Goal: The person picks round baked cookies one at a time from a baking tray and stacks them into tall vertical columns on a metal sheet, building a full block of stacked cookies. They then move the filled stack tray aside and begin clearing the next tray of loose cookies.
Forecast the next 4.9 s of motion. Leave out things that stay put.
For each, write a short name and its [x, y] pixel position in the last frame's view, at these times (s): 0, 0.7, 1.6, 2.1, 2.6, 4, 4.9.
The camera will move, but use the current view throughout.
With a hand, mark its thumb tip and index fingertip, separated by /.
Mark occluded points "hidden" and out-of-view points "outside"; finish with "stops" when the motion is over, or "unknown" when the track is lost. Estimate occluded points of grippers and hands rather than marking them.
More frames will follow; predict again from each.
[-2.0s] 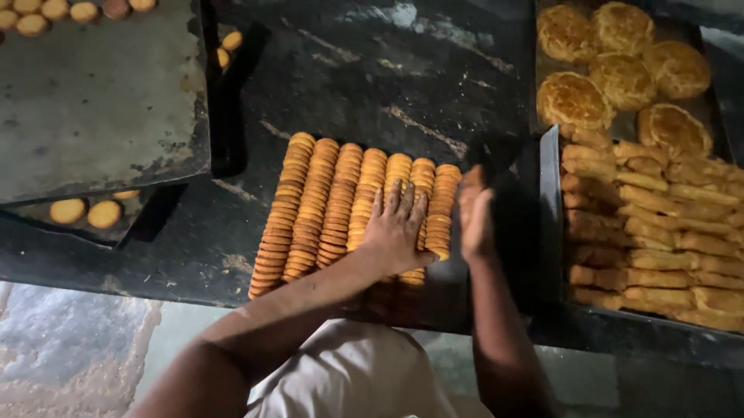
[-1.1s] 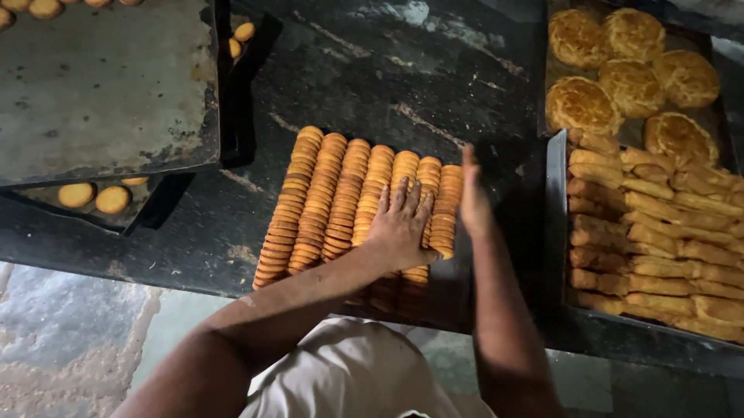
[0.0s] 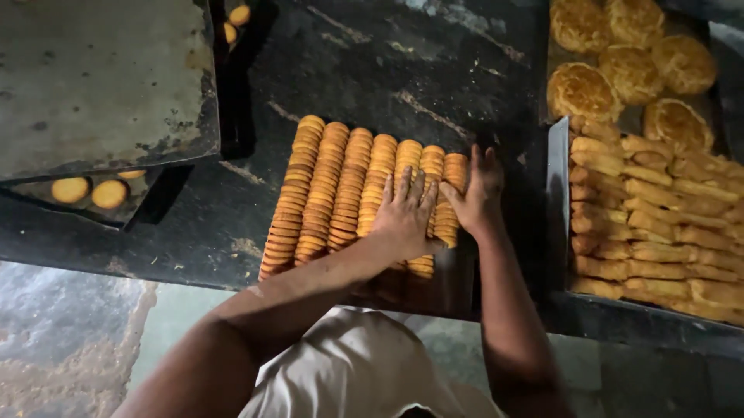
large dark baking tray: [99, 72] [99, 72] [99, 72] [27, 56] outside outside outside
left hand: [445, 251]/[433, 182] [444, 249]/[432, 183] [442, 238]/[428, 171] [229, 157]/[222, 122] outside outside outside
right hand: [447, 187]/[480, 149] [462, 175]/[467, 148] [498, 234]/[494, 217] [399, 185]/[392, 173] [45, 154]/[31, 147] outside outside

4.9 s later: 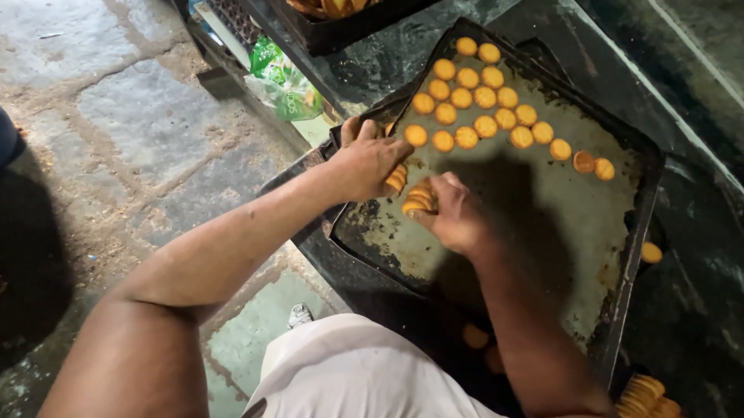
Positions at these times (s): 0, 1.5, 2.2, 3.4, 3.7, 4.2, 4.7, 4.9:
stack of round cookies: [420, 200] [480, 184] [457, 178] [451, 195] [477, 240] outside outside outside
stack of round cookies: [395, 179] [451, 182] [430, 169] [410, 170] [442, 211] [512, 302] outside outside
left hand: [390, 193]/[405, 162] [443, 203]/[461, 169] [422, 194]/[432, 151] [403, 175]/[427, 141] [411, 174]/[425, 139] [495, 315]/[537, 279] outside outside
right hand: [411, 211]/[425, 182] [482, 197]/[474, 166] [461, 199]/[461, 156] [439, 214]/[457, 168] [459, 261]/[488, 221] outside outside outside

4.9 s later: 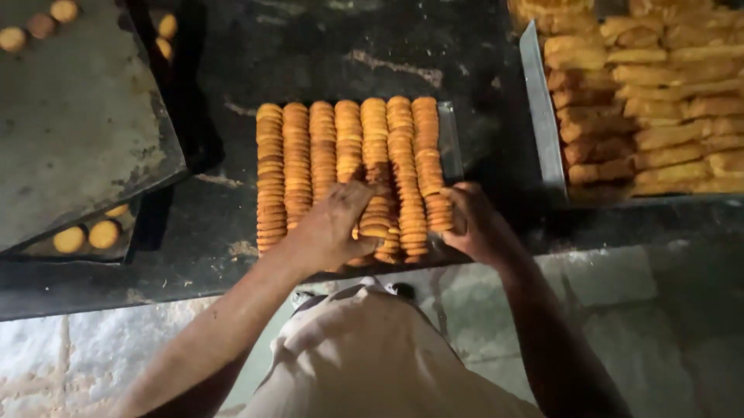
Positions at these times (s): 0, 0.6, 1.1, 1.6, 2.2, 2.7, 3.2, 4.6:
stack of round cookies: [439, 212] [436, 203] stops
stack of round cookies: [375, 214] [443, 241] [444, 240] hidden hidden hidden hidden [442, 235]
left hand: [373, 243]/[378, 185] [445, 265]/[453, 216] [447, 253]/[457, 221] [449, 263]/[452, 211] [448, 258]/[448, 208] [445, 265]/[452, 213] [445, 261]/[450, 244] [434, 280]/[444, 270]
right hand: [441, 231]/[447, 190] [447, 232]/[451, 182] [450, 224]/[448, 182] [468, 241]/[465, 220] [445, 265]/[455, 250] [451, 264]/[429, 262] [433, 280]/[435, 254] [528, 224]/[495, 195]

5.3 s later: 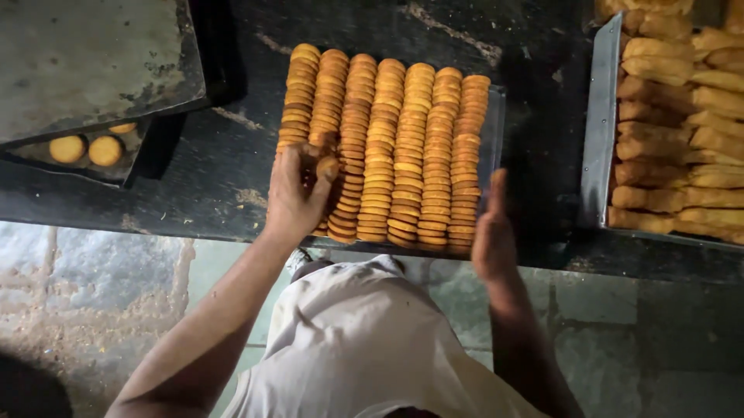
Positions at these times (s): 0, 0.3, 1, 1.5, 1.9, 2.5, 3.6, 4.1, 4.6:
small stack of round cookies: [324, 166] [325, 168] [323, 171] [325, 172] [386, 205] [349, 215] outside outside [476, 68]
left hand: [329, 172]/[314, 152] [330, 177]/[315, 154] [329, 174]/[316, 156] [331, 178]/[319, 160] [379, 214]/[374, 189] [339, 228]/[333, 206] [2, 149]/outside [48, 125]/[12, 104] [201, 199]/[189, 181]
right hand: [499, 219]/[504, 176] [488, 221]/[494, 176] [373, 234]/[382, 175] [381, 225]/[385, 174] [398, 213]/[401, 187] [350, 228]/[349, 204] outside outside [466, 75]/[467, 55]

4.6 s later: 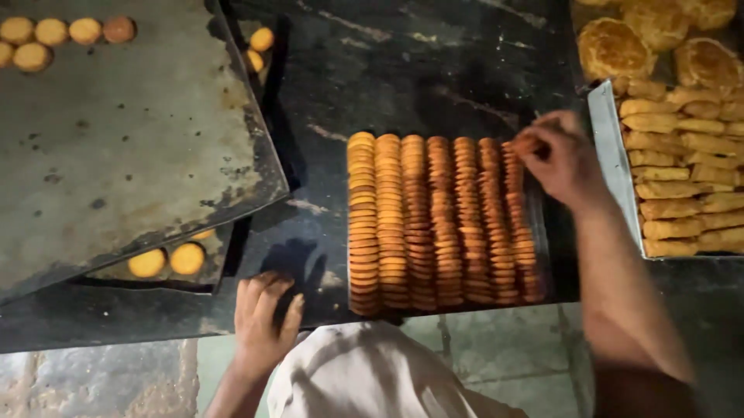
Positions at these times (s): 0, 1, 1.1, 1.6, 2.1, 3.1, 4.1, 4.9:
small stack of round cookies: [529, 146] [535, 103] [480, 103] [200, 68] [140, 35] [582, 157] hidden hidden
left hand: [297, 296]/[287, 280] [305, 275]/[291, 266] [305, 274]/[290, 264] [323, 274]/[306, 263] [344, 293]/[334, 284] [326, 280]/[311, 267] [298, 284]/[286, 276] [74, 343]/outside
right hand: [520, 151]/[521, 136] [521, 102]/[528, 87] [476, 97]/[480, 80] [215, 65]/[209, 45] [173, 38]/[167, 8] [566, 154]/[578, 144] [534, 134]/[548, 110] [151, 43]/[130, 14]

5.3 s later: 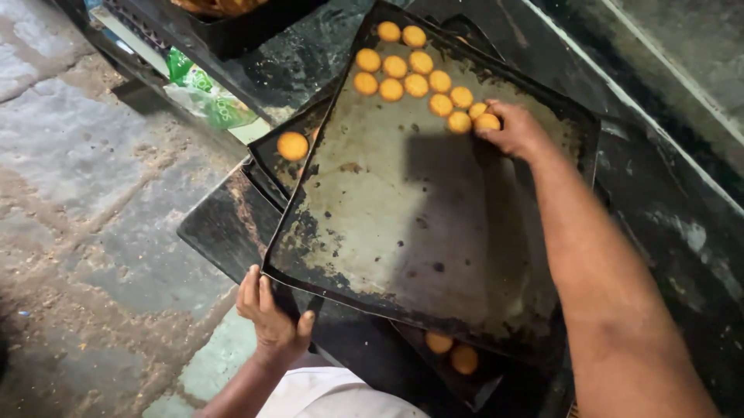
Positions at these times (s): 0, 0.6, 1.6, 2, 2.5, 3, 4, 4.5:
small stack of golden cookies: [487, 123] [454, 133] [442, 219] [449, 264] outside outside outside outside
left hand: [312, 309]/[264, 276] [311, 302]/[266, 269] [279, 317]/[224, 283] [371, 331]/[333, 279] outside/[498, 401] outside/[509, 388] outside/[504, 396] outside/[500, 394]
right hand: [482, 133]/[489, 113] [449, 141]/[466, 115] [444, 229]/[453, 203] [442, 280]/[455, 247] outside outside outside outside

